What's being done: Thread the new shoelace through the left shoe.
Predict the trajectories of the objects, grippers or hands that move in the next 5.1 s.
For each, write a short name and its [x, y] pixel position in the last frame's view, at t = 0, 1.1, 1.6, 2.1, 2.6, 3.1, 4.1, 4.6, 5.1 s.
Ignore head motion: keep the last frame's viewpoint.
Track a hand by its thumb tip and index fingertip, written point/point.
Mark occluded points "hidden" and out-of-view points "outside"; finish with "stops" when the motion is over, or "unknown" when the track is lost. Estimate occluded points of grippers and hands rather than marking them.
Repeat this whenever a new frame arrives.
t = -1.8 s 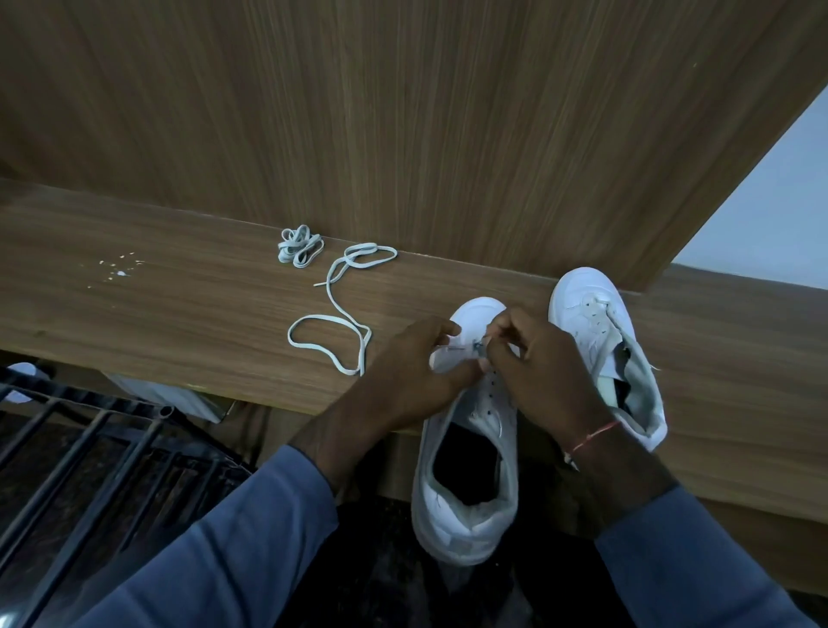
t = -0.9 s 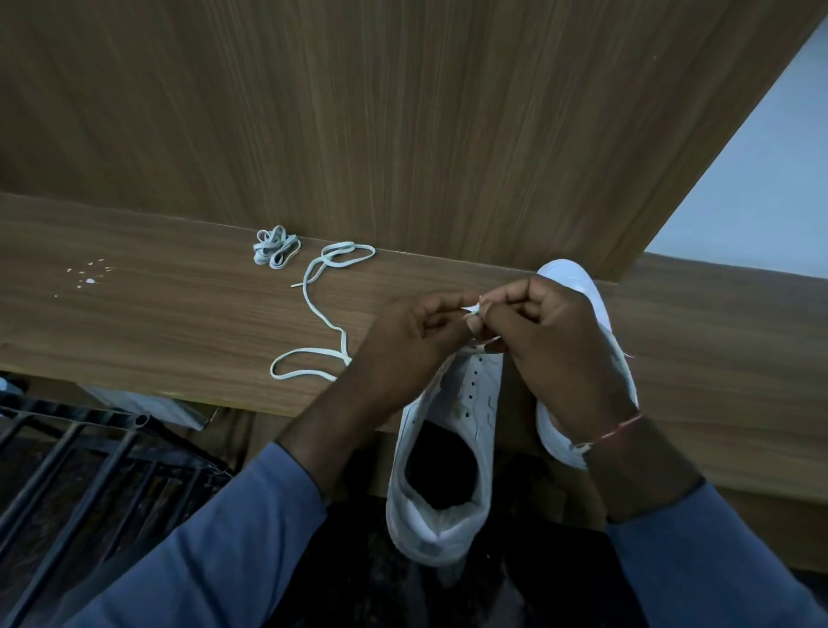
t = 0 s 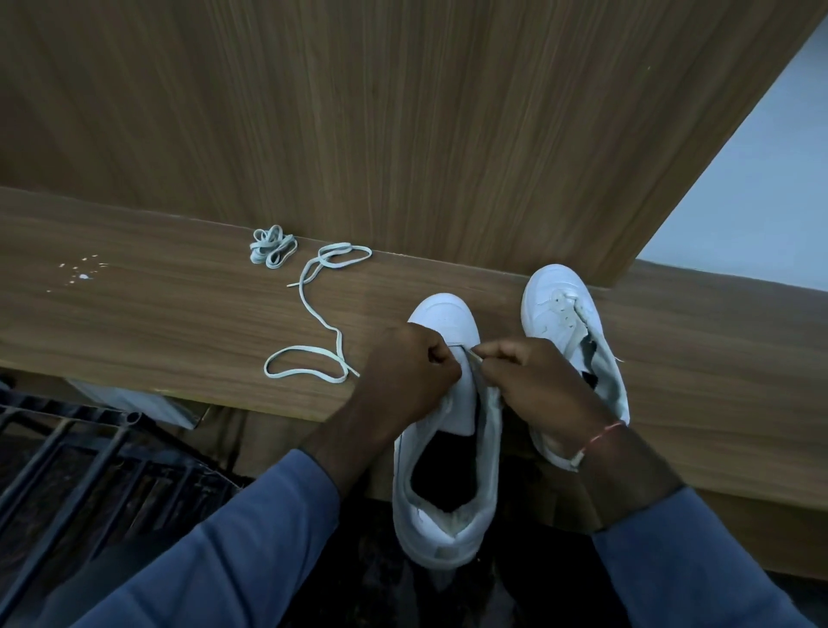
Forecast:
white sneaker: [446, 430] [441, 433] [436, 433] [439, 434] [443, 435] [436, 434] [442, 432] [477, 256] [477, 256]
white shoelace: [334, 337] [333, 335] [331, 337] [335, 340] [355, 319] [354, 347] [467, 354] [398, 360] [398, 362]
left hand: [443, 362]/[446, 372] [436, 355]/[438, 372] [455, 377]/[444, 341] [450, 375]/[437, 341] [452, 377]/[439, 345] [452, 379]/[441, 349] [448, 365]/[438, 347] [356, 340]/[347, 346] [376, 360]/[380, 344]
right hand: [479, 365]/[463, 357] [458, 346]/[455, 354] [527, 288]/[516, 284] [487, 325]/[472, 343] [457, 343]/[461, 353] [570, 251]/[578, 270] [545, 263]/[539, 274] [496, 325]/[486, 308] [520, 324]/[493, 305]

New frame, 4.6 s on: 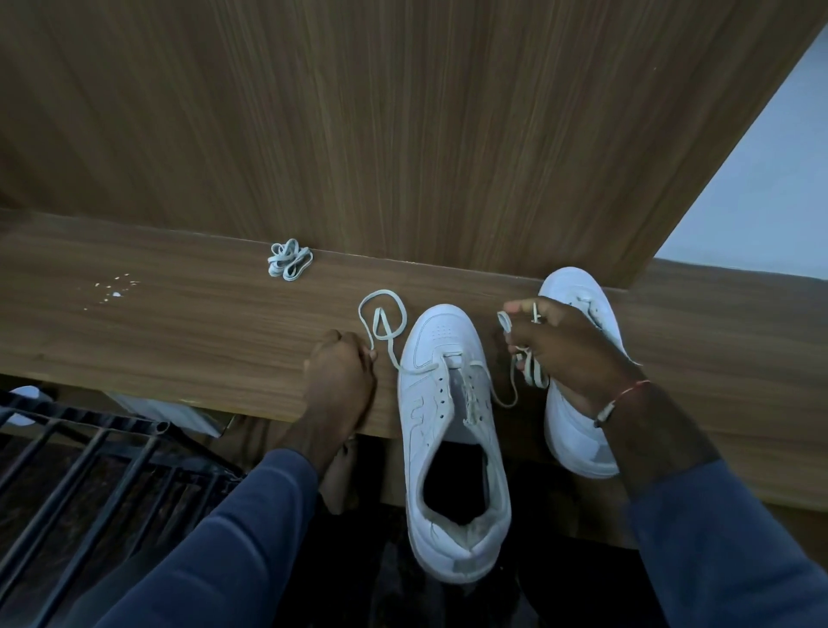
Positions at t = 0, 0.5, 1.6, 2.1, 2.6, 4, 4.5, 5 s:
white shoelace: [411, 368] [412, 370] outside outside outside outside outside outside
left hand: [371, 349]/[363, 354] [390, 369]/[394, 353] unknown
right hand: [509, 332]/[498, 314] [533, 330]/[506, 312] unknown

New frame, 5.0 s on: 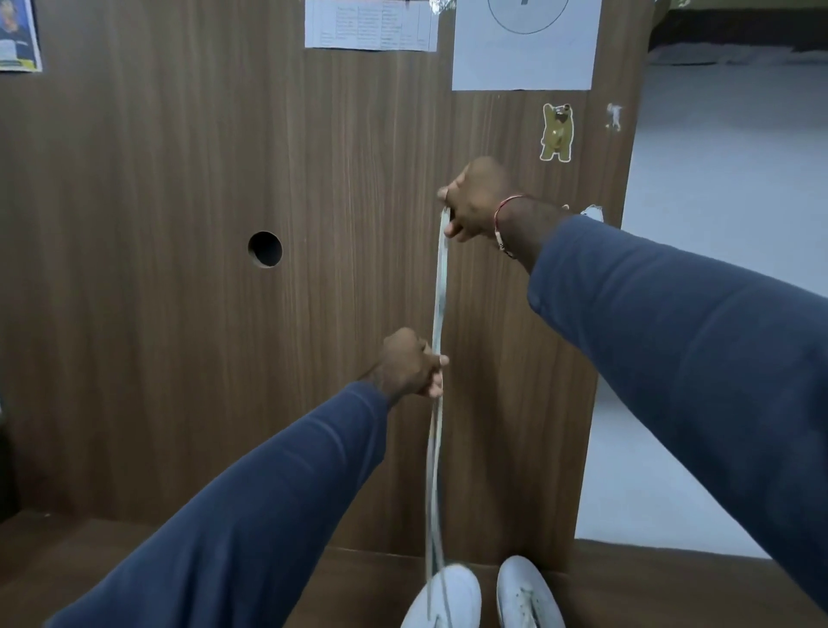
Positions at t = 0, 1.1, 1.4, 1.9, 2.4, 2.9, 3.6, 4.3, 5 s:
white sneaker: [444, 603] [444, 603] [444, 603] [444, 603] [444, 603] [444, 603] outside outside outside
white shoelace: [436, 412] [433, 409] [437, 396] [434, 397] [432, 437] [447, 610] outside outside outside
left hand: [436, 355]/[439, 362] [434, 349]/[435, 360] [407, 322]/[409, 331] [417, 310]/[418, 339] [395, 383]/[396, 400] [367, 549]/[347, 566] outside outside outside
right hand: [450, 190]/[453, 195] [424, 194]/[430, 199] [435, 183]/[447, 204] [446, 178]/[448, 186] [433, 309]/[448, 311] [445, 527]/[448, 531] outside [438, 612]/[431, 617] outside

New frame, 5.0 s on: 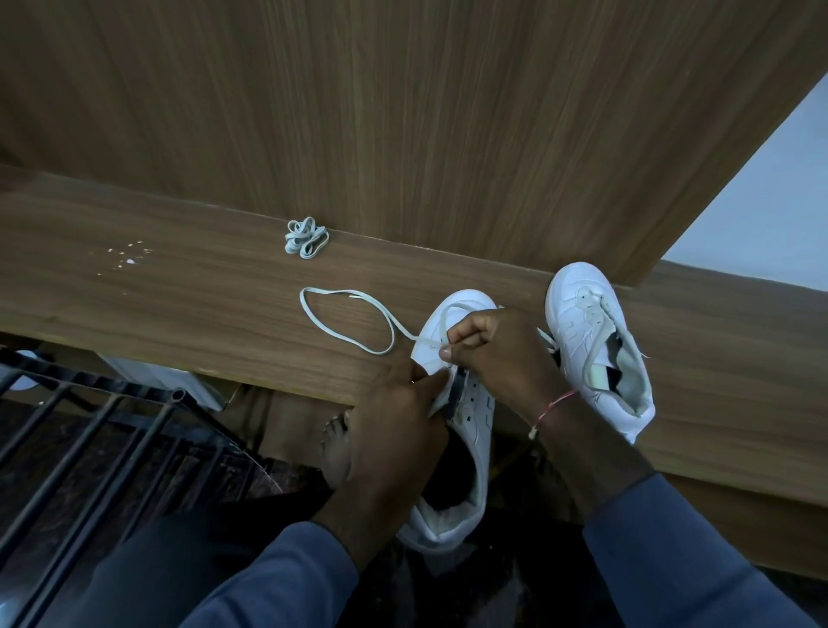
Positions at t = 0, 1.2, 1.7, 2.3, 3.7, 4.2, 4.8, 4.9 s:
white sneaker: [455, 425] [454, 426] [448, 423] [469, 412] [466, 417] [466, 417] [474, 420] [474, 420]
white shoelace: [386, 321] [392, 322] [394, 323] [402, 334] [400, 324] [409, 331] [507, 346] [511, 342]
left hand: [434, 417]/[449, 376] [445, 383]/[460, 357] [433, 397]/[453, 349] [439, 374]/[455, 343] [436, 391]/[444, 335] [436, 382]/[453, 330] [500, 362]/[495, 294] [517, 369]/[515, 347]
right hand: [439, 351]/[445, 347] [444, 362]/[455, 374] [482, 334]/[475, 342] [590, 258]/[583, 259] [492, 351]/[511, 350] [517, 316]/[520, 335] [533, 302]/[506, 285] [533, 290]/[503, 276]

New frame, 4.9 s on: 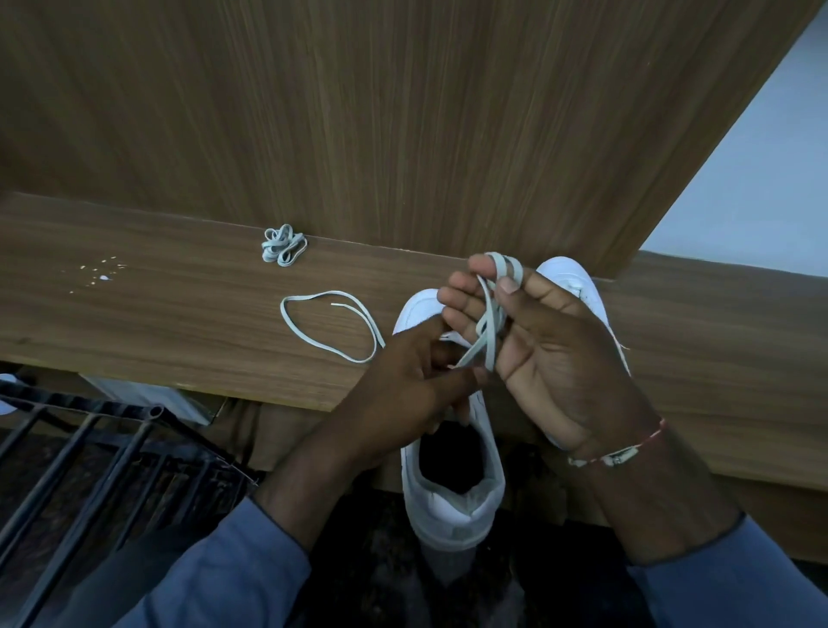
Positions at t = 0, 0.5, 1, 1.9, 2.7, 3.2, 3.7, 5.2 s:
white shoelace: [481, 339] [350, 298] [389, 359] [366, 330] [370, 337] [370, 339] [372, 339] [404, 352]
left hand: [489, 367]/[487, 344] [278, 260]/[287, 266] [400, 319]/[389, 328] [450, 369]/[441, 384] [450, 359]/[445, 382] [475, 391]/[461, 379] [466, 388]/[456, 379] [431, 355]/[424, 309]
right hand: [500, 286]/[470, 272] [478, 289]/[466, 308] [456, 379]/[458, 341] [482, 381]/[471, 372] [472, 364]/[465, 365] [533, 289]/[524, 292] [483, 336]/[476, 357] [481, 356]/[458, 359]

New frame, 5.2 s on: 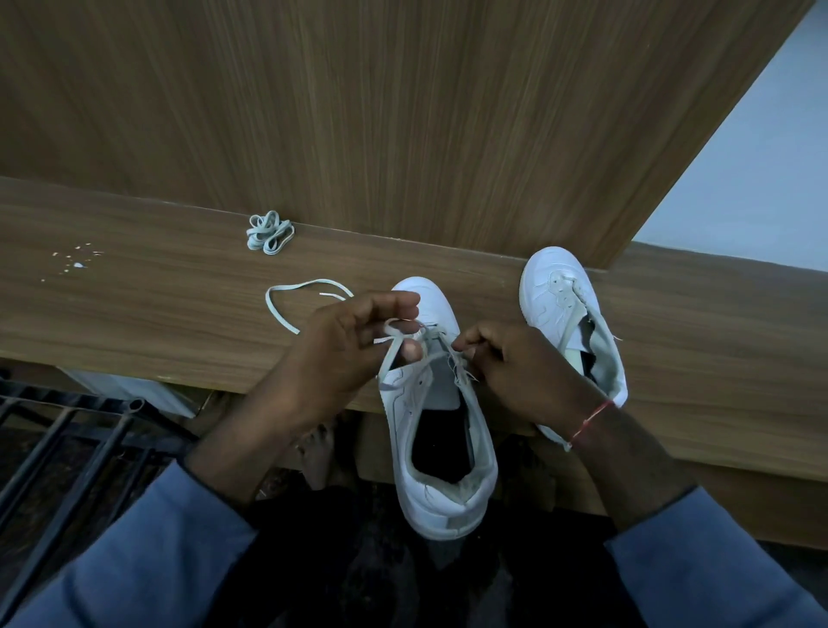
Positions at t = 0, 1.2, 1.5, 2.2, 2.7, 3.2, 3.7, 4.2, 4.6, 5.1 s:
white shoelace: [395, 343] [427, 346] [444, 348] [457, 345] [369, 325] [458, 342] [365, 327] [357, 324] [357, 322] [352, 317]
left hand: [424, 346]/[416, 299] [420, 346]/[428, 335] [440, 359]/[441, 347] [441, 375]/[444, 322] [423, 380]/[428, 339] [415, 378]/[418, 331] [421, 377]/[421, 336] [426, 382]/[437, 353] [416, 380]/[424, 329] [428, 348]/[423, 346]
right hand: [474, 347]/[450, 351] [448, 332]/[460, 364] [549, 265]/[530, 279] [537, 287]/[560, 263] [446, 338]/[455, 367] [508, 292]/[510, 307] [500, 285]/[508, 300] [461, 351]/[453, 359] [466, 335]/[470, 365] [457, 356]/[448, 349]

